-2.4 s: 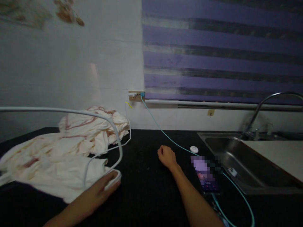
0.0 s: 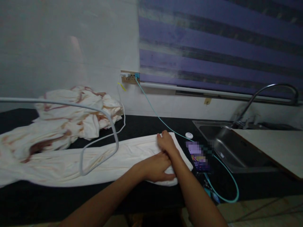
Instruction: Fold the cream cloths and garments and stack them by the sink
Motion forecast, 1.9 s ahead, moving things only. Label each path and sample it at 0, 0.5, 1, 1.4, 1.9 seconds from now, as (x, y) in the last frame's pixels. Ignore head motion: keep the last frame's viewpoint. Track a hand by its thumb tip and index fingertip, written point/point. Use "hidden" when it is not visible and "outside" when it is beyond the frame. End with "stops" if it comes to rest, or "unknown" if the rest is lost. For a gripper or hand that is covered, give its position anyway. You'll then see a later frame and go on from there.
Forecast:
left hand: (175, 177)/(179, 164) (158, 148)/(158, 143) (162, 153)/(161, 142) (172, 165)/(173, 148) (167, 158)/(163, 145)
right hand: (159, 135)/(160, 135) (164, 135)/(161, 137) (165, 156)/(166, 147) (167, 141)/(165, 135) (163, 144)/(166, 137)

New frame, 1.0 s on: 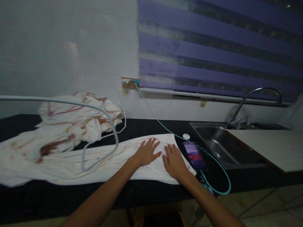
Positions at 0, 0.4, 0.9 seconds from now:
left hand: (161, 153)/(160, 143) (171, 164)/(171, 148) (166, 158)/(161, 146)
right hand: (164, 156)/(165, 148) (165, 142)/(164, 137) (162, 145)/(164, 138)

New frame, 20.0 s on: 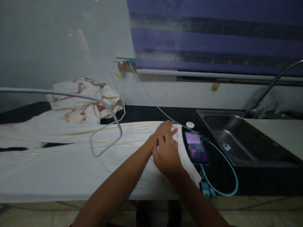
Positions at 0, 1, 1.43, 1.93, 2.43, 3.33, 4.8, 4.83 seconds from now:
cream trousers: (90, 164) (95, 161) (100, 159) (100, 159) (101, 158) (108, 157) (114, 161) (114, 161)
left hand: (180, 133)/(179, 133) (176, 124)/(175, 123) (175, 123)/(174, 125) (177, 121)/(176, 123) (182, 121)/(179, 123) (188, 141)/(178, 139) (189, 174)/(181, 171) (189, 172)/(181, 170)
right hand: (157, 146)/(157, 141) (161, 149)/(163, 145) (178, 132)/(174, 133) (176, 136)/(177, 137) (175, 138)/(176, 142) (184, 134)/(185, 139) (178, 131)/(179, 135) (178, 131)/(180, 135)

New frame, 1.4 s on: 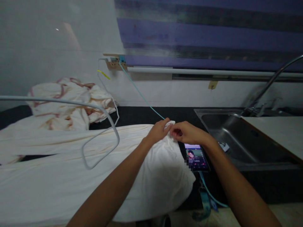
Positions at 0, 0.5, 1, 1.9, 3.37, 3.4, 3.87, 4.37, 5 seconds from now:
cream trousers: (83, 177) (81, 178) (82, 178) (90, 176) (100, 177) (100, 178) (99, 176) (97, 177) (96, 185)
left hand: (172, 126)/(170, 128) (174, 124)/(172, 127) (179, 126)/(175, 128) (185, 150)/(174, 146) (187, 187)/(178, 185) (187, 185)/(178, 183) (191, 191)/(177, 185) (190, 200)/(179, 193) (112, 170)/(115, 160)
right hand: (175, 137)/(171, 138) (173, 142)/(173, 143) (171, 144)/(173, 148) (181, 139)/(182, 144) (175, 136)/(176, 140) (175, 136)/(176, 140) (174, 139)/(178, 144) (167, 157)/(173, 158) (167, 156)/(169, 156)

